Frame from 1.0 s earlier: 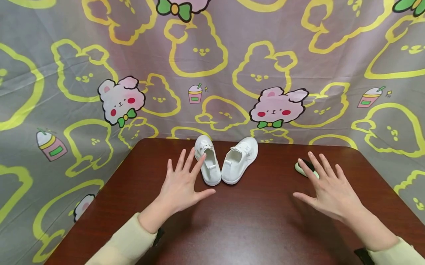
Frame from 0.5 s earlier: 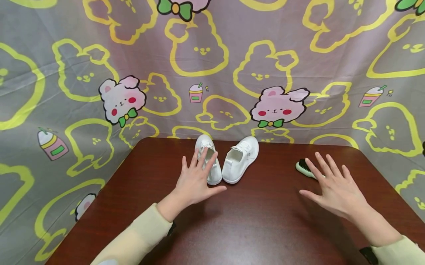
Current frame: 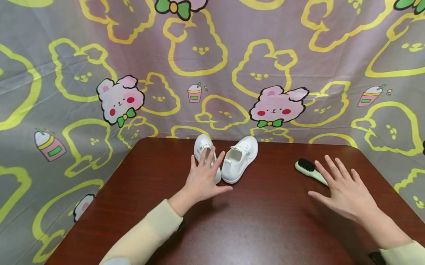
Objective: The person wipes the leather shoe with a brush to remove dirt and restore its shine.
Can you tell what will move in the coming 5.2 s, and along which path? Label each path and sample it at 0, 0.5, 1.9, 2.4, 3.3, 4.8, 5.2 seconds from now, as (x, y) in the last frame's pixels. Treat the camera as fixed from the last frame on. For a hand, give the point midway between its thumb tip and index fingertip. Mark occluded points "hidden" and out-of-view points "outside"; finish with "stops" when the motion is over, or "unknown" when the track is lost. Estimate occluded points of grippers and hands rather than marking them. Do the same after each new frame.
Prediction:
white leather shoe: (240, 159) (240, 159) (244, 153) (245, 154) (253, 162) (246, 191) (246, 191)
left hand: (228, 170) (232, 169) (236, 164) (238, 164) (232, 169) (214, 191) (214, 189)
right hand: (313, 177) (320, 180) (334, 183) (337, 184) (333, 180) (319, 170) (322, 173)

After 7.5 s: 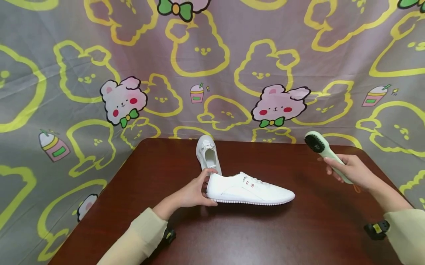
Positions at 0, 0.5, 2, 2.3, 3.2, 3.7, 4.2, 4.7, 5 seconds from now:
white leather shoe: (248, 191) (248, 189) (246, 191) (242, 192) (237, 193) (247, 188) (233, 193) (246, 188) (246, 188)
light green shoe brush: (329, 155) (315, 154) (244, 178) (240, 181) (230, 183) (236, 168) (229, 182) (243, 169) (245, 171)
right hand: (323, 162) (311, 158) (248, 181) (243, 185) (232, 186) (236, 172) (231, 185) (244, 173) (247, 175)

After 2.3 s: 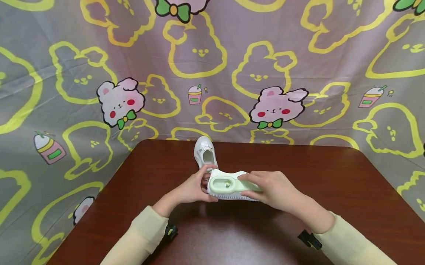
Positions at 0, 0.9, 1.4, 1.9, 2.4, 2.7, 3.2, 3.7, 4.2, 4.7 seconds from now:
white leather shoe: (239, 195) (234, 196) (244, 191) (230, 196) (243, 192) (243, 191) (237, 180) (244, 191) (241, 196) (241, 197)
light green shoe brush: (236, 185) (226, 187) (232, 171) (225, 186) (239, 172) (241, 174) (232, 193) (245, 174) (240, 186) (241, 185)
right hand: (240, 189) (228, 189) (233, 175) (227, 188) (240, 176) (244, 178) (233, 196) (247, 177) (242, 189) (243, 188)

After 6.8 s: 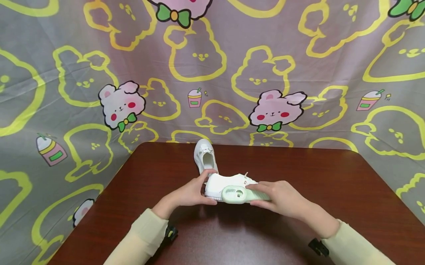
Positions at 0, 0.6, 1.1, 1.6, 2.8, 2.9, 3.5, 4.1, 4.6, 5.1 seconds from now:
white leather shoe: (241, 182) (244, 196) (244, 187) (239, 180) (230, 189) (233, 191) (243, 188) (244, 192) (244, 189) (240, 185)
light green shoe brush: (247, 195) (255, 184) (249, 201) (254, 191) (257, 188) (259, 186) (254, 201) (266, 179) (260, 204) (261, 196)
right hand: (249, 197) (256, 187) (251, 203) (256, 192) (259, 190) (261, 187) (257, 203) (268, 182) (262, 206) (263, 200)

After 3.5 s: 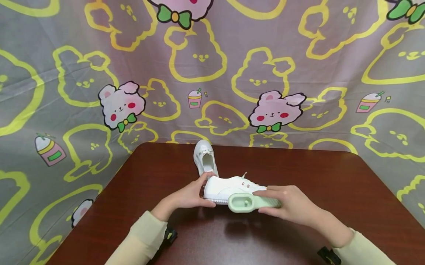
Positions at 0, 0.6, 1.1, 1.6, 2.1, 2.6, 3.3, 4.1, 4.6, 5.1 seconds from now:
light green shoe brush: (254, 202) (266, 179) (259, 204) (261, 197) (264, 189) (273, 178) (270, 187) (269, 200) (280, 180) (269, 202)
right hand: (257, 203) (268, 183) (262, 206) (263, 200) (266, 191) (275, 182) (272, 189) (271, 202) (283, 185) (272, 203)

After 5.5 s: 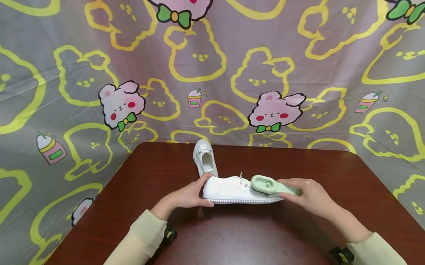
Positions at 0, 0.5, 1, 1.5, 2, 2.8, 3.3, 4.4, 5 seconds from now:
light green shoe brush: (275, 188) (274, 195) (276, 193) (287, 184) (274, 193) (282, 195) (298, 189) (312, 193) (281, 189)
right hand: (278, 189) (277, 197) (278, 196) (289, 188) (277, 196) (284, 197) (300, 194) (314, 196) (285, 192)

